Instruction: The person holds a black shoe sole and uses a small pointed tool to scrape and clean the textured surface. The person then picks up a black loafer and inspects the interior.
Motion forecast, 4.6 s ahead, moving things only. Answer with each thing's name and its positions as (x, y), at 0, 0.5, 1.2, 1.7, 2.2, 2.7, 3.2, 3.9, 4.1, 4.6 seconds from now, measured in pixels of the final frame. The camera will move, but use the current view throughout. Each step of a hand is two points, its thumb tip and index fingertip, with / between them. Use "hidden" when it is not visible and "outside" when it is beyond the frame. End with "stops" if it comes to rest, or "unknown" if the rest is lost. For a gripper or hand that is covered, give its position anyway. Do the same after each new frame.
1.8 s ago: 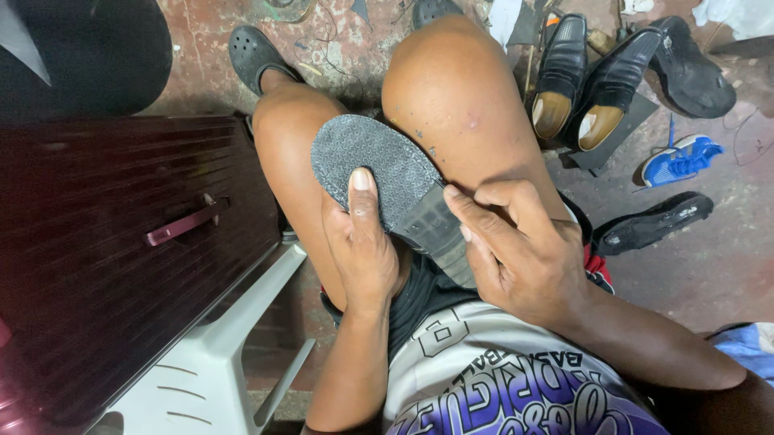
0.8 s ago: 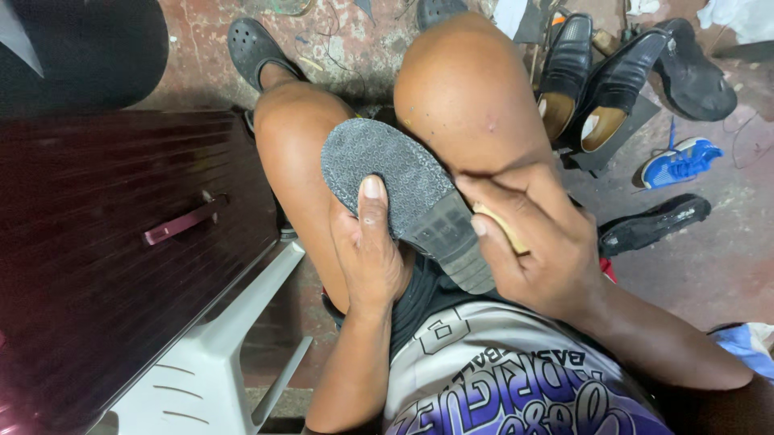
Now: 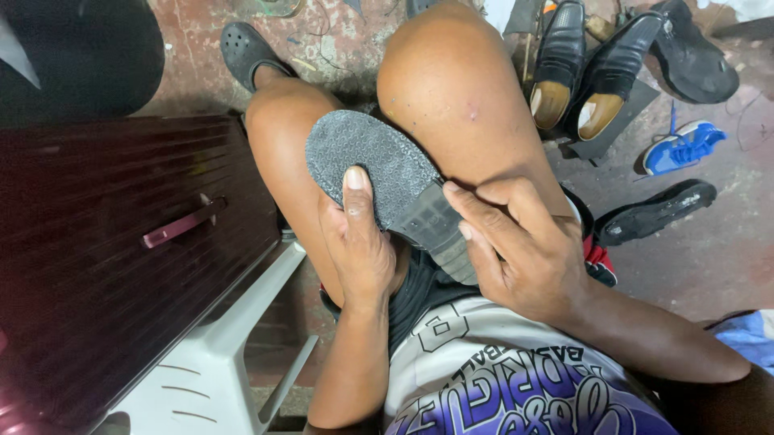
right hand: (467, 225)/(453, 189) (473, 219)/(457, 185) (467, 216)/(447, 180) (442, 173)/(417, 135) (472, 219)/(454, 186) (477, 218)/(459, 185) (466, 205)/(447, 171) (478, 222)/(463, 191) (476, 217)/(461, 187) (465, 213)/(449, 179)

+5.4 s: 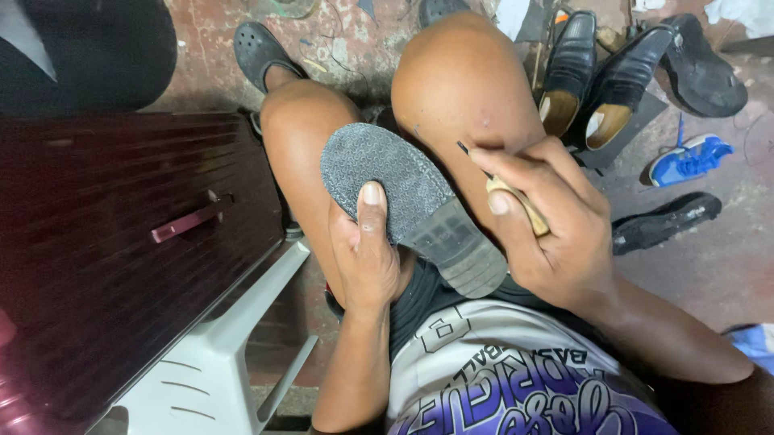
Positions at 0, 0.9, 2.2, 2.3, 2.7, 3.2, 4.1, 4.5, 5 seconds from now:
black shoe with textured grey sole: (411, 205) (418, 203) (415, 204) (418, 205) (417, 204) (414, 201) (437, 221) (434, 221) (429, 224)
small pointed tool with wooden handle: (502, 188) hidden hidden hidden hidden hidden hidden hidden (495, 234)
left hand: (373, 188)/(379, 154) (391, 185)/(388, 152) (388, 186)/(381, 149) (388, 186)/(378, 147) (395, 187)/(390, 158) (392, 183)/(385, 148) (419, 205)/(385, 155) (410, 206)/(377, 161) (405, 206)/(390, 166)
right hand: (498, 190)/(483, 154) (476, 224)/(461, 187) (484, 229)/(466, 192) (484, 226)/(469, 191) (476, 218)/(456, 176) (462, 211)/(444, 168) (492, 240)/(477, 202) (488, 233)/(474, 196) (495, 231)/(469, 199)

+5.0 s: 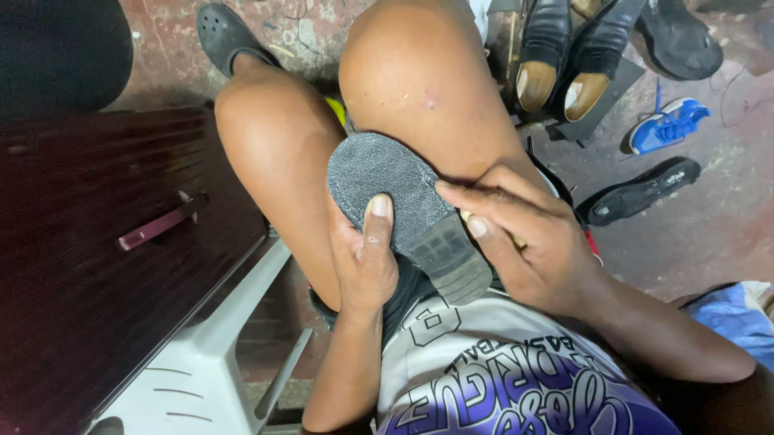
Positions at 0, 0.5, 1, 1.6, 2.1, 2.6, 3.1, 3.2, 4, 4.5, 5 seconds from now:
black shoe with textured grey sole: (409, 214) (410, 209) (410, 207) (418, 223) (412, 215) (409, 209) (417, 222) (413, 222) (417, 217) (422, 220) (422, 224)
small pointed tool with wooden handle: (474, 221) hidden hidden (494, 183) (483, 185) (472, 186) (459, 188) (489, 173) hidden hidden (489, 227)
left hand: (383, 197)/(365, 156) (386, 197)/(366, 152) (392, 196)/(369, 156) (393, 207)/(374, 156) (388, 193)/(367, 153) (390, 192)/(369, 156) (394, 203)/(369, 155) (387, 206)/(372, 157) (395, 198)/(361, 152) (401, 203)/(375, 155) (397, 206)/(377, 154)
right hand: (474, 217)/(446, 185) (468, 225)/(449, 186) (460, 216)/(440, 175) (492, 186)/(478, 146) (477, 235)/(457, 199) (461, 226)/(442, 184) (460, 189)/(436, 155) (488, 175)/(472, 137) (471, 229)/(452, 188) (470, 215)/(445, 177) (488, 221)/(465, 187)

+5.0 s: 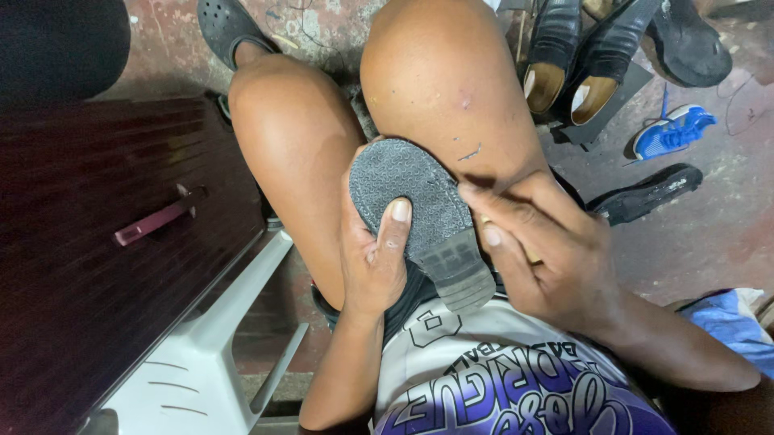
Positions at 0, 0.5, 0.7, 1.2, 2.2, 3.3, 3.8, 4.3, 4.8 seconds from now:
black shoe with textured grey sole: (423, 222) (422, 222) (425, 219) (425, 221) (435, 243) (420, 227) (421, 227) (423, 221) (424, 221)
small pointed tool with wooden handle: (493, 227) hidden hidden hidden (496, 190) (492, 228) hidden hidden hidden
left hand: (398, 204)/(378, 150) (407, 204)/(374, 152) (410, 203)/(375, 152) (409, 203)/(378, 149) (420, 225)/(406, 158) (398, 200)/(379, 152) (399, 201)/(381, 152) (407, 198)/(379, 148) (411, 201)/(384, 150)
right hand: (492, 221)/(469, 186) (474, 228)/(455, 186) (471, 221)/(451, 176) (468, 206)/(443, 165) (465, 216)/(482, 174) (491, 233)/(477, 185) (481, 241)/(461, 200) (469, 229)/(455, 184) (467, 221)/(449, 177)

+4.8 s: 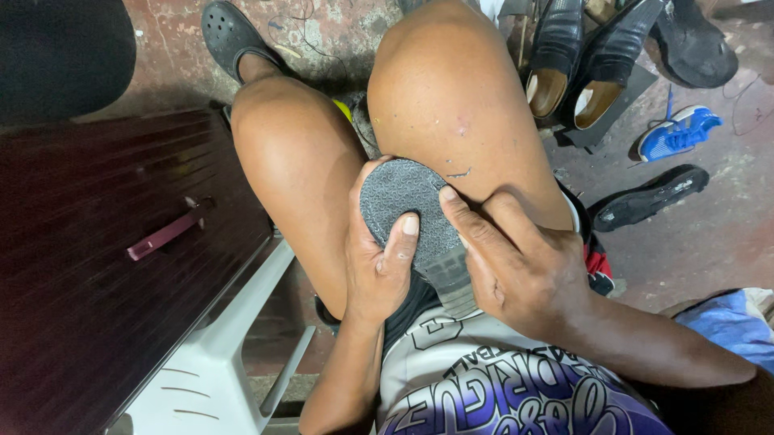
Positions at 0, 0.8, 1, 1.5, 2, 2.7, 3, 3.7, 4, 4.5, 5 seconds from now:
black shoe with textured grey sole: (424, 234) (426, 252) (430, 250) (429, 239) stops
small pointed tool with wooden handle: hidden (498, 247) (499, 244) (499, 236) (499, 229) hidden hidden (495, 240) hidden hidden hidden
left hand: (412, 215)/(385, 163) (411, 234)/(397, 173) (436, 236)/(400, 178) (437, 230)/(398, 172) (433, 234)/(409, 172) (429, 229)/(400, 178) (432, 229)/(397, 176) (430, 245)/(409, 177) (444, 248)/(410, 182) (447, 247)/(409, 177) (437, 242)/(404, 178)
right hand: (467, 236)/(449, 193) (500, 246)/(469, 214) (491, 250)/(467, 213) (479, 233)/(462, 199) (498, 229)/(467, 197) (487, 254)/(467, 217) (477, 246)/(461, 207) (497, 238)/(468, 208) (493, 246)/(472, 211) (483, 240)/(464, 204) (492, 224)/(455, 195)

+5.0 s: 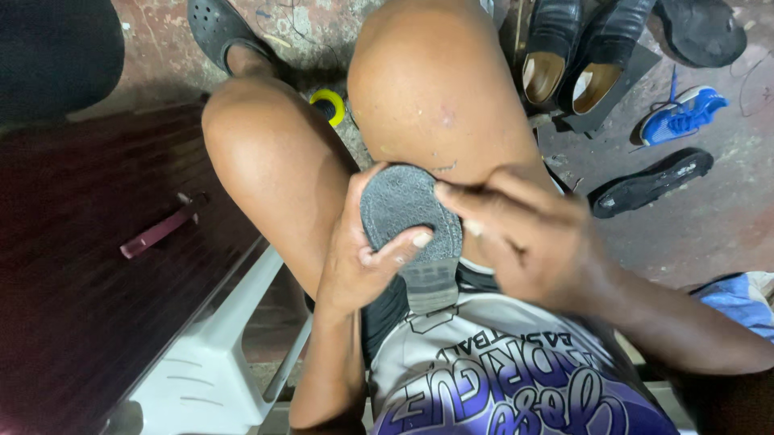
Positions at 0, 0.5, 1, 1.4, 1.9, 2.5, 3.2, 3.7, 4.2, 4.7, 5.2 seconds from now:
small pointed tool with wooden handle: hidden hidden hidden hidden (514, 200) hidden hidden (504, 216) hidden hidden hidden
left hand: (429, 232)/(395, 167) (422, 231)/(399, 168) (434, 231)/(397, 165) (440, 235)/(403, 167) (432, 241)/(416, 175) (430, 234)/(401, 170) (435, 233)/(400, 165) (415, 235)/(403, 174) (417, 224)/(391, 173) stops
right hand: (484, 214)/(445, 184) (480, 228)/(453, 190) (477, 234)/(448, 191) (463, 224)/(433, 182) (512, 204)/(485, 166) (481, 238)/(460, 203) (476, 222)/(451, 183) (499, 220)/(472, 187) (470, 240)/(449, 208) (480, 235)/(457, 201) (475, 235)/(445, 192)

